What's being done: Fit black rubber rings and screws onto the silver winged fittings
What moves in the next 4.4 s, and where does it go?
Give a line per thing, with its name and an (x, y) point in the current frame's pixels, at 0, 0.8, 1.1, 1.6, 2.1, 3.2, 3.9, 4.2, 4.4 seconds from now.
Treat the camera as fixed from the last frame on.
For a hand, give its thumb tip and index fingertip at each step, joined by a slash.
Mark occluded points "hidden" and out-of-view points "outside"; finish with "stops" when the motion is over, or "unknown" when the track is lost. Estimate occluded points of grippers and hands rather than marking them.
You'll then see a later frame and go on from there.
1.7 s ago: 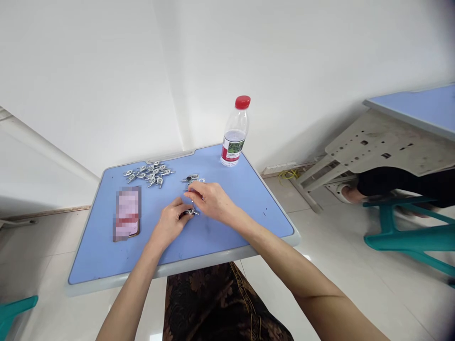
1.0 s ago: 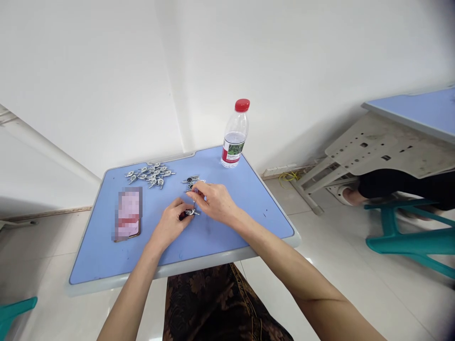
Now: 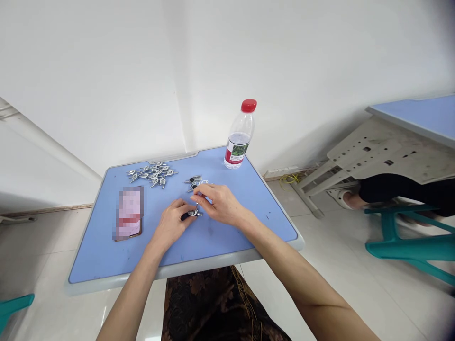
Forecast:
right hand: (194, 197)/(195, 199) (196, 198)/(182, 195) (194, 195)/(189, 198) (192, 196)/(191, 201) (189, 202)/(187, 205) (181, 212)/(178, 210) (186, 204)/(179, 206) (183, 204)/(185, 207) (183, 202)/(187, 204)

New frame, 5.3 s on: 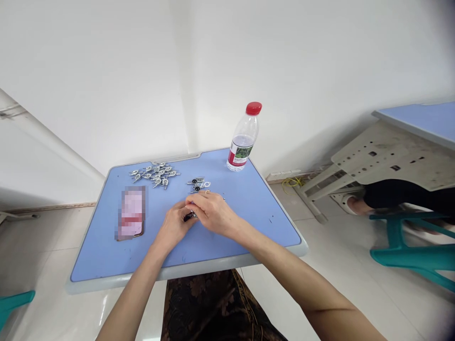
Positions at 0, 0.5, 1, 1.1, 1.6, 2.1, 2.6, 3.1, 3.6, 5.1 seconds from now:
right hand: (190, 203)/(187, 207) (195, 198)/(195, 201) (197, 198)/(197, 201) (197, 198)/(197, 201) (193, 202)/(188, 203) (197, 198)/(189, 201) (199, 196)/(192, 200) (193, 204)/(186, 207) (193, 204)/(187, 207) (189, 206)/(187, 212)

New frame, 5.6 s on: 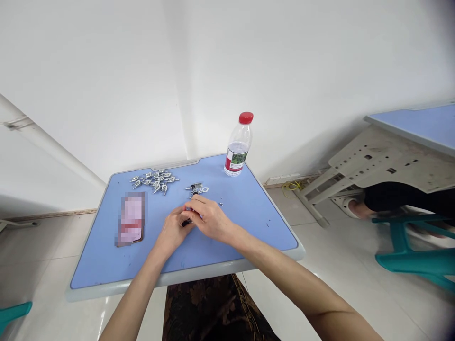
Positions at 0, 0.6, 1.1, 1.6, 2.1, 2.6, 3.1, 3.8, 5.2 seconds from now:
small thin screwdriver: hidden (197, 210) (197, 209) (196, 210) (194, 212) (194, 211) hidden hidden (199, 195)
right hand: (186, 209)/(187, 213) (196, 200)/(195, 204) (196, 200)/(195, 204) (193, 206)/(182, 203) (193, 202)/(188, 207) (193, 202)/(187, 204) (188, 210)/(182, 213) (188, 211)/(181, 212) (206, 187)/(203, 190)

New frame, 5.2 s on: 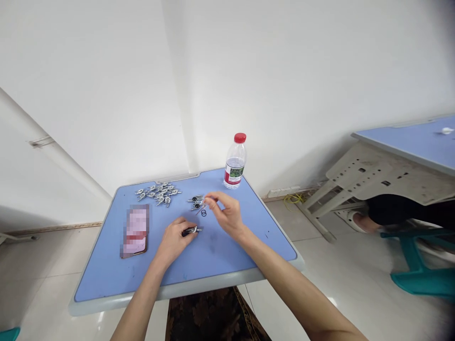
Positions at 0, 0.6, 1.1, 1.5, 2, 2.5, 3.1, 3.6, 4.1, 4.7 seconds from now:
silver winged fitting: (192, 230) (176, 212) (180, 197) stops
silver winged fitting: (197, 206) (197, 206) (197, 206) (197, 206) (192, 210) (188, 236) (189, 238) stops
small thin screwdriver: (201, 207) (217, 194) (219, 193) (219, 194) (218, 195) (213, 202) (213, 205) (221, 209) (222, 208) hidden
left hand: (195, 232)/(199, 228) (180, 213)/(182, 209) (180, 199)/(182, 194) (189, 203)/(191, 200) (193, 213)/(198, 209) (187, 240)/(194, 226) (181, 243)/(191, 228) (184, 244)/(198, 233) (195, 244)/(194, 235) (181, 230)/(185, 227)
right hand: (207, 199)/(205, 201) (227, 181)/(224, 184) (226, 182)/(222, 185) (224, 182)/(222, 185) (221, 184)/(219, 186) (217, 187)/(215, 190) (215, 190)/(214, 193) (217, 189)/(214, 191) (214, 192)/(210, 191) (218, 190)/(211, 191)

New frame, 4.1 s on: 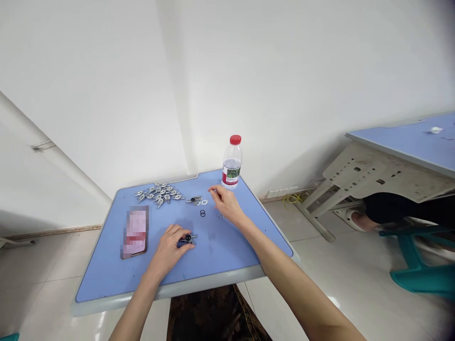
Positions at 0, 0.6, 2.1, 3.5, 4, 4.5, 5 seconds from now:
small silver cap plate: (198, 199) (198, 199) (203, 201) (191, 239) stops
left hand: (193, 244)/(193, 235) (180, 230)/(183, 227) unknown
right hand: (212, 192)/(207, 192) (215, 190)/(209, 191) (209, 198)/(205, 201) (200, 235)/(200, 239) (211, 206)/(209, 209) (206, 214)/(204, 213) (208, 208)/(205, 212)

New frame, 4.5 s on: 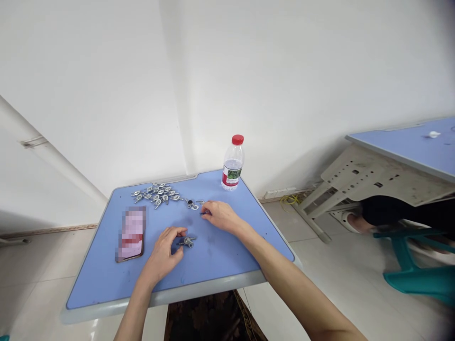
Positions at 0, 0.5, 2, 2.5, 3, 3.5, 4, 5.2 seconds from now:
black rubber ring: (202, 213) (203, 210) (176, 230) (179, 231) (189, 236) (186, 240) hidden hidden
left hand: (179, 246)/(188, 232) (175, 237)/(181, 227) (175, 231)/(176, 241) (176, 232)/(178, 243) (180, 235)/(183, 241) (180, 238)/(186, 240) (180, 238)/(186, 239) (189, 244)/(189, 240)
right hand: (205, 216)/(203, 215) (208, 210)/(204, 213) (188, 231)/(179, 227) (186, 228)/(181, 228) (191, 235)/(192, 239) (191, 239)/(191, 243) (190, 228)/(187, 229) (203, 200)/(202, 212)

